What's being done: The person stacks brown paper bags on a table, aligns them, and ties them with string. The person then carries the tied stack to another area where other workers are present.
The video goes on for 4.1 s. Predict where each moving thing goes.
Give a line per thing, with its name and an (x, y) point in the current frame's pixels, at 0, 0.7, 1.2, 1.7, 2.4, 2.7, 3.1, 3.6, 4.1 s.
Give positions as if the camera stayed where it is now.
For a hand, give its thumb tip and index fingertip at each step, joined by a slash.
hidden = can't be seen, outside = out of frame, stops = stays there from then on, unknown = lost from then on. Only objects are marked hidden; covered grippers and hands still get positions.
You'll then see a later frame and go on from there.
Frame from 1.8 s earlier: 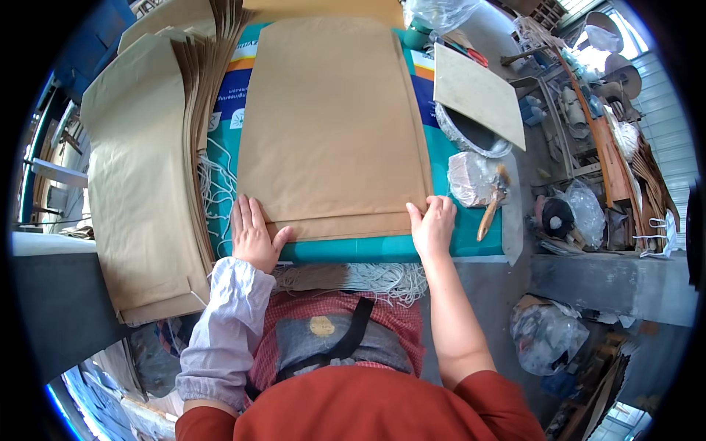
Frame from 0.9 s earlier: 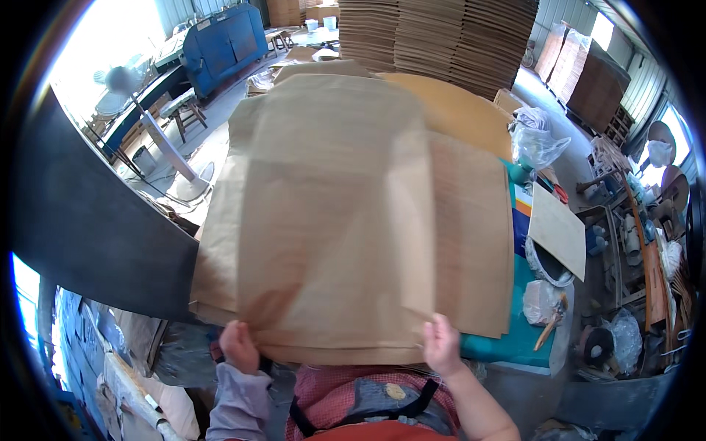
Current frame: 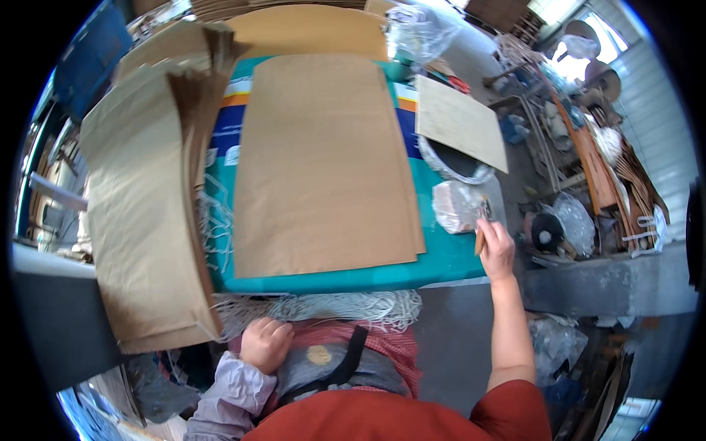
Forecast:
wooden-handled glue brush: (483, 226) (483, 161) (395, 235) (301, 255) (393, 236) (484, 219) (476, 231) stops
white string: hidden hidden hidden hidden hidden hidden (284, 369) (310, 293) (317, 254)
left hand: (291, 334)/(289, 329) (275, 327)/(274, 324) (268, 332)/(269, 325) (269, 303)/(267, 297) (264, 305)/(262, 303) (266, 305)/(264, 308) (277, 381)/(274, 375) (158, 283)/(161, 289) (207, 256)/(206, 246)
right hand: (480, 234)/(481, 220) (481, 154)/(484, 161) (401, 233)/(398, 227) (296, 260)/(296, 255) (390, 230)/(399, 232) (483, 221)/(485, 205) (304, 367)/(292, 360) (454, 293)/(451, 288) (407, 250)/(417, 240)

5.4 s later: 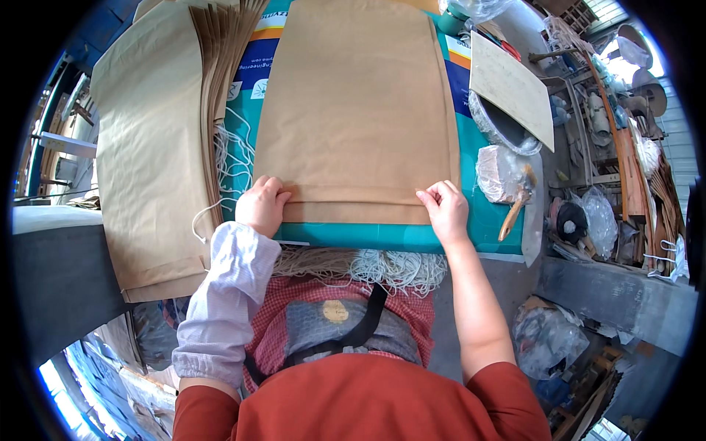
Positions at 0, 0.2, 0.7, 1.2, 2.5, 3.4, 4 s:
brown paper bag: (355, 105) (358, 106) (362, 101) (363, 115) (163, 159) (156, 157) (156, 157)
wooden-handled glue brush: (517, 204) (517, 204) (517, 204) (517, 204) (517, 204) (522, 201) (541, 135)
white string: (201, 215) (202, 215) (199, 214) (216, 221) hidden hidden hidden
left hand: (285, 196)/(277, 192) (294, 195)/(291, 182) (296, 203)/(261, 172) (285, 208)/(264, 197) (116, 275)/(116, 277) (308, 281)/(302, 272) (301, 278)/(298, 280)
right hand: (420, 196)/(428, 192) (406, 193)/(421, 166) (430, 196)/(449, 192) (471, 218)/(465, 210) (402, 213)/(395, 185) (516, 203)/(521, 195) (540, 123)/(541, 132)

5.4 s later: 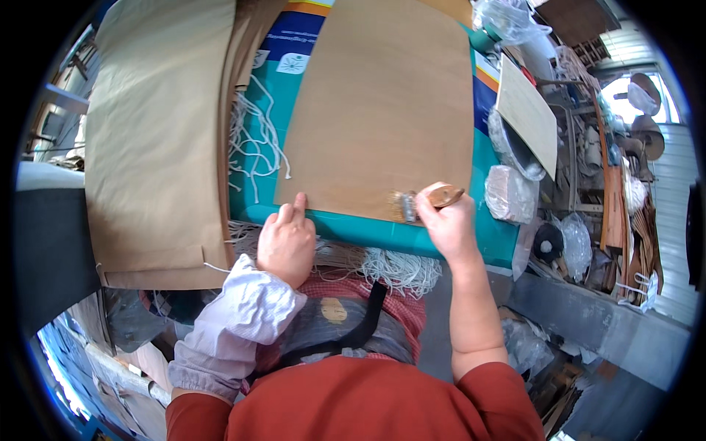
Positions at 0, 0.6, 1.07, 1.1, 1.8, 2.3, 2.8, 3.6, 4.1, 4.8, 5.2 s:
brown paper bag: (384, 110) (414, 117) (414, 117) (414, 117) (414, 117) (414, 117) (411, 113) (401, 108) (406, 101) (277, 72) (143, 122)
wooden-handled glue brush: (428, 201) (541, 212) (522, 226) stops
white string: hidden hidden (307, 314) (306, 306) (405, 226) (378, 198) (388, 201) (456, 224) hidden hidden hidden
left hand: (301, 242)/(300, 230) (292, 230)/(290, 229) (262, 325)/(259, 327) (239, 320)/(237, 323) (288, 200)/(289, 194) (291, 185)/(291, 179) (291, 197)/(313, 181) (357, 229)/(366, 184) (304, 189)/(272, 150) (177, 247)/(180, 244) (93, 240)/(97, 246)
right hand: (420, 196)/(423, 203) (539, 216)/(545, 205) (357, 305)/(350, 297) (359, 302)/(353, 297) (485, 248)/(485, 243) (449, 216)/(460, 214) (458, 213)/(473, 206) (361, 221)/(376, 182) (461, 196)/(464, 192) (417, 224)/(419, 217) (228, 239)/(227, 238)

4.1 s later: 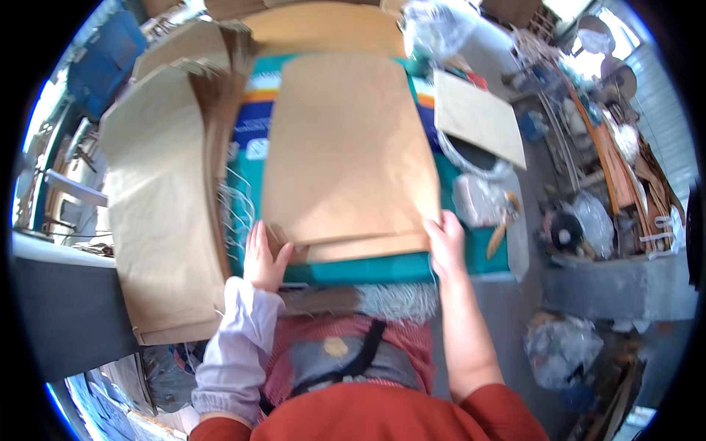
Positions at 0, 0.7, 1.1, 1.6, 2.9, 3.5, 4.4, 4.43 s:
brown paper bag: (347, 154) (234, 167) (154, 216) (163, 247) stops
bundle of white strings: (359, 300) (359, 300) (359, 300) (359, 300) (318, 346) (111, 412) (188, 409) (190, 406)
left hand: (290, 250)/(258, 224) (194, 307)/(197, 305) (127, 312)/(131, 318) (241, 335)/(230, 323) (238, 340)/(246, 306) unknown
right hand: (426, 219)/(430, 214) (380, 255)/(382, 249) (236, 299)/(236, 299) (399, 326)/(399, 323) (435, 354)/(428, 332) (395, 339)/(383, 322) (365, 340)/(354, 325) (364, 339)/(354, 325)

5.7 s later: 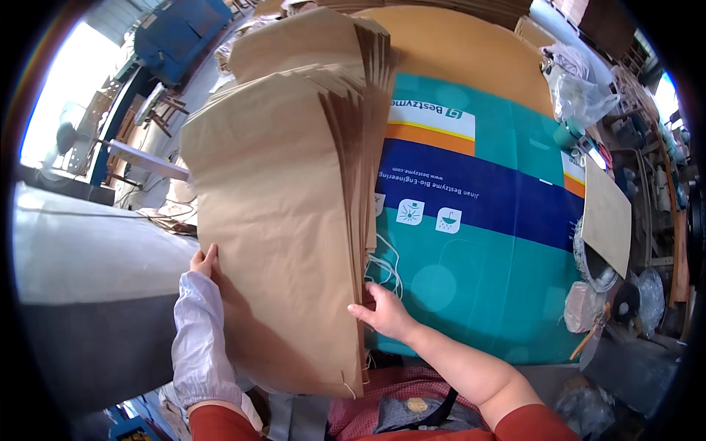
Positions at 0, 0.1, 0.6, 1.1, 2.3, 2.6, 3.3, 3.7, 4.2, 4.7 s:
stack of brown paper bags: (285, 232) (281, 222) (275, 201) (331, 266) (424, 399) (413, 402) (536, 280) (526, 282) (494, 277) (500, 276)
left hand: (212, 246)/(213, 253) (206, 243)/(213, 251) (186, 241)/(198, 253) (369, 337)/(383, 329) (257, 385)/(244, 383) (241, 380)/(231, 378) (319, 365)/(276, 334) (324, 377)/(284, 327) (328, 366)/(290, 319) (328, 358)/(288, 314)
right hand: (348, 307)/(358, 289) (339, 308)/(354, 304) (330, 181)/(340, 173) (403, 388)/(257, 265) (517, 304)/(522, 295) (517, 299)/(519, 297) (639, 195)/(603, 174) (616, 160)/(559, 143) (574, 155)/(530, 155) (587, 190)/(551, 180)

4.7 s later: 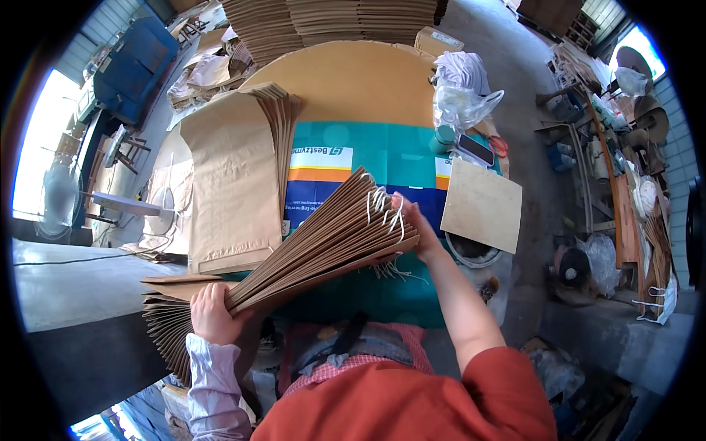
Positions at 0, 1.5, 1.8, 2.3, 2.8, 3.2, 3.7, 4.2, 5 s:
right hand: (412, 202)/(390, 198) (387, 219)/(389, 213) (389, 219)/(387, 214) (390, 220)/(383, 224) (371, 232)/(367, 217) (378, 255)/(364, 235) (378, 241)/(375, 216) (375, 250)/(363, 236) (375, 220)/(374, 212)

